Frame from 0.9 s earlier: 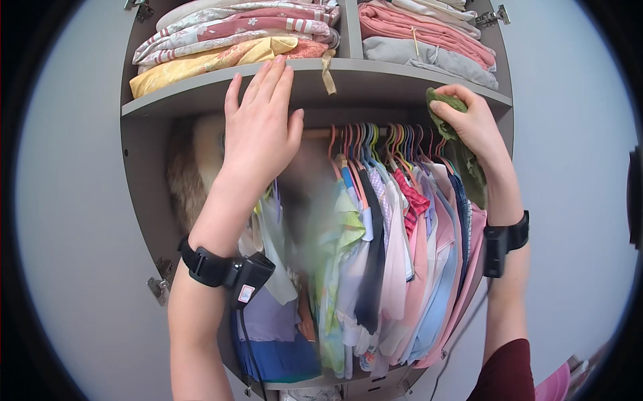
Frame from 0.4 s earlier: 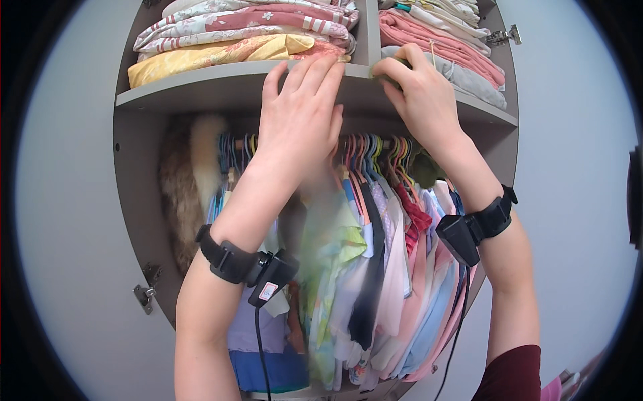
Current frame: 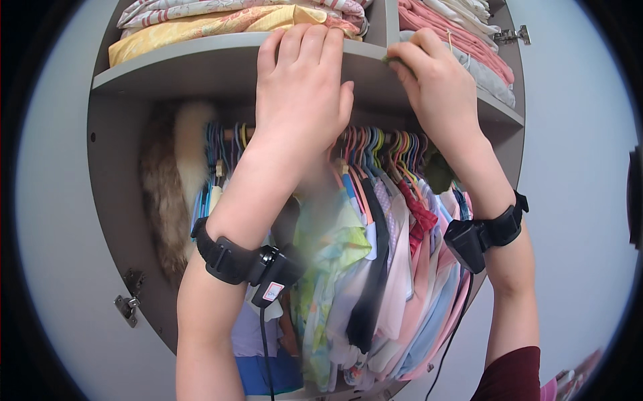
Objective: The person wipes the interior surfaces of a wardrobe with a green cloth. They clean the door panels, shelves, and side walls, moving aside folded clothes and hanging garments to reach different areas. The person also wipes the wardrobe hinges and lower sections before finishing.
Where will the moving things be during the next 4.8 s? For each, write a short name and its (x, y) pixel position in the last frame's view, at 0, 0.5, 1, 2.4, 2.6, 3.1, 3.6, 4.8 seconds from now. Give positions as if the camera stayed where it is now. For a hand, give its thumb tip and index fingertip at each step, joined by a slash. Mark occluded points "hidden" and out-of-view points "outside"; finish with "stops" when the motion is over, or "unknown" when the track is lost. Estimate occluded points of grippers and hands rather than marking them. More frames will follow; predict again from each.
green cloth: (435, 163) (435, 162) (432, 147) (430, 75) (417, 141) (356, 270) (252, 383) outside
left hand: (344, 78)/(339, 30) (348, 82)/(338, 31) (348, 84)/(338, 33) (348, 87)/(337, 31) (346, 87)/(337, 30) (284, 253)/(275, 209) outside outside
right hand: (395, 63)/(395, 59) (405, 58)/(402, 52) (407, 61)/(406, 52) outside (383, 54)/(385, 49) (354, 234)/(348, 221) (248, 365)/(244, 355) (244, 400)/(236, 394)

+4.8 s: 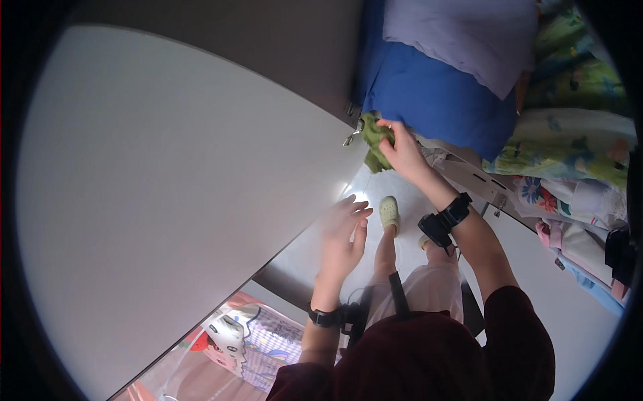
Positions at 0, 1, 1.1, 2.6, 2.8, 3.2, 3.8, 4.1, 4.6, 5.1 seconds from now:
green cloth: (375, 143) (360, 133) (358, 134) (391, 147) (381, 138) (376, 175) (424, 267) (437, 318) (483, 399) outside
wardrobe door with long black handle: (161, 190) (161, 190) (161, 190) (161, 190) (161, 190) (161, 190) (161, 190) (102, 211) (85, 200) (171, 298)
left hand: (364, 219)/(369, 213) (360, 217)/(364, 212) (360, 218)/(364, 213) (367, 193)/(369, 183) (361, 195)/(362, 187) (359, 209)/(360, 199) (279, 288)/(259, 278) (190, 291)/(174, 274) (222, 320)/(210, 294) (391, 363)/(376, 364)
right hand: (381, 134)/(374, 118) (376, 125)/(375, 109) (368, 123)/(366, 107) (389, 149)/(394, 137) (380, 138)/(378, 127) (382, 179)/(377, 171) (434, 272)/(425, 238) (446, 330)/(455, 294) outside/(499, 399) outside

